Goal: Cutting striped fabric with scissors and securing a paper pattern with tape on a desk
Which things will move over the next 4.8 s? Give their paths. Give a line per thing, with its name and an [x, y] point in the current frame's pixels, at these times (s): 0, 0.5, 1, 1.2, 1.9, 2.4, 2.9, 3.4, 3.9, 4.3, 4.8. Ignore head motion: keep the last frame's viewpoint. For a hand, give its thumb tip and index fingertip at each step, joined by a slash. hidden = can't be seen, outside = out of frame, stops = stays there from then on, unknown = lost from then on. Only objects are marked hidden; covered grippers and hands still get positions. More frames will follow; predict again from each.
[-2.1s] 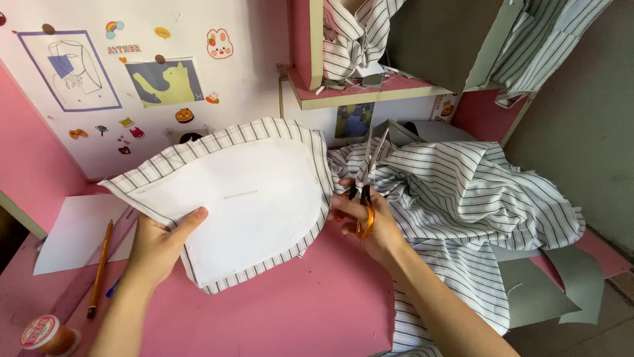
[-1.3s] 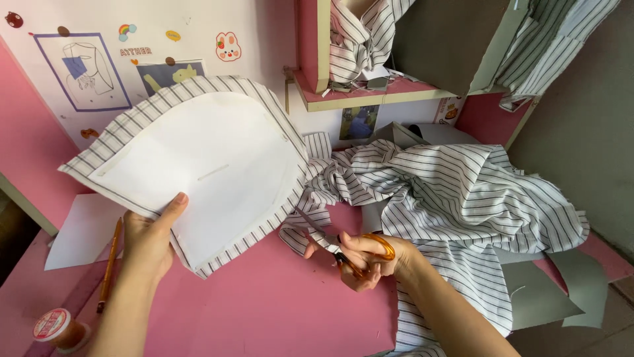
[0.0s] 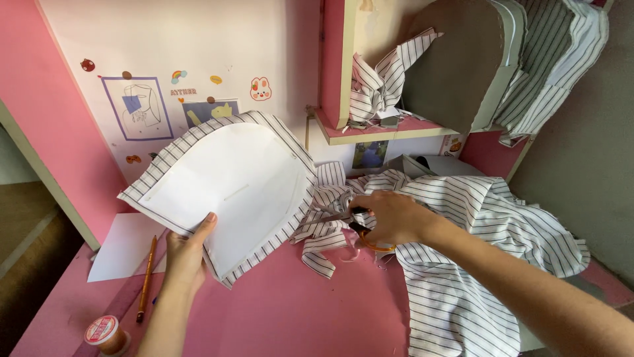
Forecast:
striped fabric piece with white paper pattern: [233, 193] [244, 198] [261, 203] [262, 203] [263, 204] [260, 203] [258, 203] [251, 201] [243, 203] [252, 211] [250, 210]
orange-handled scissors: [361, 228] [342, 228] [349, 231] stops
left hand: [219, 213]/[208, 204] [224, 217]/[215, 202] [240, 221]/[222, 195] [241, 222]/[221, 196] [241, 221]/[222, 195] [239, 221]/[219, 194] [237, 220]/[215, 192] [233, 215]/[208, 189] [223, 217]/[201, 192] [230, 221]/[212, 194] [227, 223]/[213, 197]
right hand: [356, 246]/[348, 212] [329, 237]/[329, 226] [334, 237]/[337, 232] [335, 237]/[338, 232] [337, 236]/[338, 229] [340, 235]/[344, 238] [339, 234]/[341, 234] [337, 242]/[336, 230] [335, 247]/[333, 236] [337, 243]/[337, 234] [338, 240]/[339, 237]

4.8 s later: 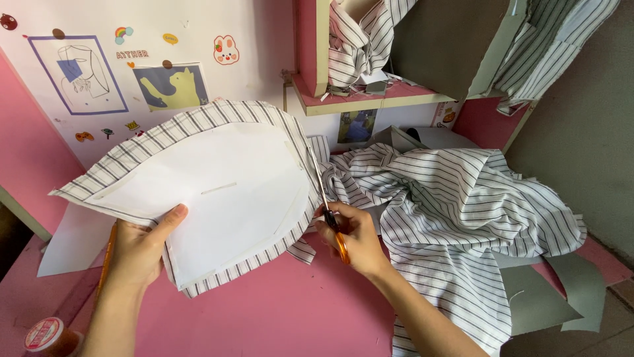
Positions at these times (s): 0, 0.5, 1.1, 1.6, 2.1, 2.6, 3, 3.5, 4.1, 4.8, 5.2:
striped fabric piece with white paper pattern: [213, 192] [209, 191] [214, 198] [215, 200] [212, 199] [210, 198] [210, 196] [221, 202] [222, 203] stops
left hand: [184, 208]/[167, 179] [179, 208]/[161, 176] [184, 211]/[171, 183] [185, 214]/[172, 187] [182, 213]/[172, 188] [180, 212]/[171, 189] [178, 212]/[172, 191] [189, 216]/[185, 211] [189, 215]/[186, 210] [193, 217]/[188, 201] [192, 217]/[187, 199]

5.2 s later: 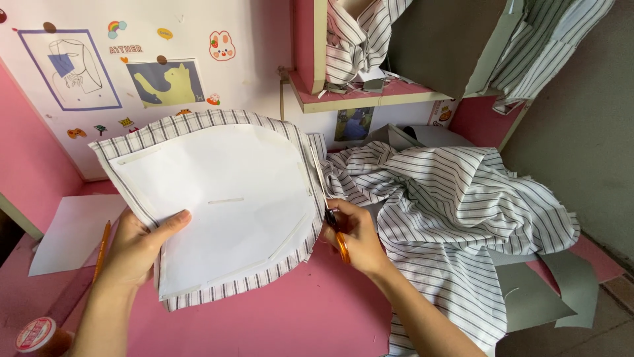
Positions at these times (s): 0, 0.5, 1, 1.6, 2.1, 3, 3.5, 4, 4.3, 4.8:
striped fabric piece with white paper pattern: [222, 203] [219, 201] [228, 208] [228, 208] [232, 212] [232, 212] [220, 205] [213, 208] [215, 208] [234, 207]
left hand: [188, 215]/[183, 196] [184, 214]/[180, 202] [192, 218]/[191, 197] [192, 219]/[189, 196] [198, 222]/[198, 199] [197, 221]/[197, 200] [181, 209]/[179, 196] [173, 209]/[175, 203] [175, 208]/[175, 204] [202, 203]/[191, 210]

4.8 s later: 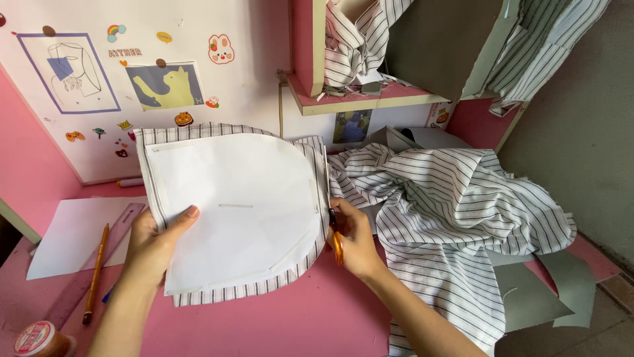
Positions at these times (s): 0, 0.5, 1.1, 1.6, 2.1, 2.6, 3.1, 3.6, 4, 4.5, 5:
striped fabric piece with white paper pattern: [234, 209] [237, 210] [236, 210] [236, 211] [235, 210] [231, 208] [237, 214] [239, 215] [232, 215] [228, 231] [221, 239]
left hand: [202, 205]/[191, 212] [207, 208]/[196, 213] [204, 206]/[193, 212] [205, 208]/[194, 212] [202, 210]/[191, 213] [196, 206]/[187, 210] [200, 214]/[200, 207] [211, 210]/[201, 218] [200, 205]/[190, 212] [184, 213]/[188, 196] [174, 221]/[169, 195]
right hand: [323, 228]/[318, 214] [321, 225]/[317, 210] [323, 229]/[319, 212] [326, 233]/[317, 211] [328, 232]/[317, 206] [325, 229]/[320, 213] [321, 222]/[322, 215] [326, 229]/[319, 208] [324, 229]/[319, 215] [319, 229]/[316, 224] [315, 234]/[309, 224]

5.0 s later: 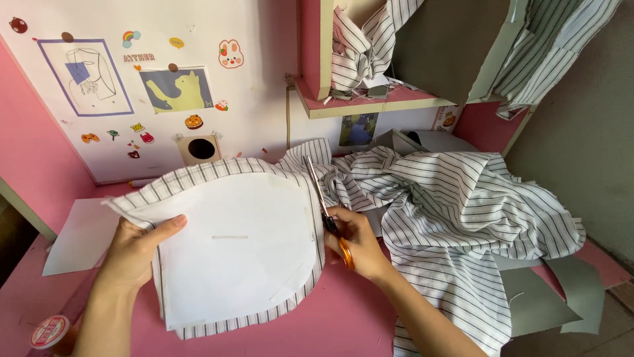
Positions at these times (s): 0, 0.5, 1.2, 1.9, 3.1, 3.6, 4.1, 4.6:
striped fabric piece with white paper pattern: [229, 239] [220, 252] [255, 229] [235, 181] [235, 171] [241, 171] stops
orange-handled scissors: [330, 223] [347, 204] [349, 202] [364, 196] [337, 218] [341, 219] stops
left hand: [184, 221]/[180, 195] [200, 229]/[187, 233] [96, 221]/[195, 207] [212, 217]/[191, 180] [221, 214]/[200, 184] [228, 214]/[208, 185] stops
right hand: [320, 235]/[314, 225] [329, 204]/[332, 204] [322, 215]/[334, 196] [338, 197]/[350, 189] [321, 223]/[323, 230] [323, 221]/[330, 225] [327, 220]/[330, 219] [326, 222]/[336, 223]

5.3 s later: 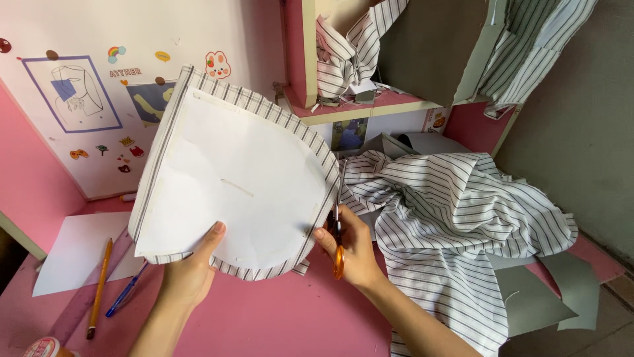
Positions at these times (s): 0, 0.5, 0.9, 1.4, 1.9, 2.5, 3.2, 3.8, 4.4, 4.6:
striped fabric piece with white paper pattern: [234, 183] [233, 182] [236, 183] [233, 182] [228, 179] [222, 177] [219, 177] [227, 181] stops
left hand: [223, 227]/[202, 196] [221, 227]/[199, 196] [224, 226]/[204, 197] [222, 226]/[202, 194] [217, 223]/[196, 192] [213, 222]/[189, 189] [207, 222]/[184, 193] [214, 226]/[191, 193] stops

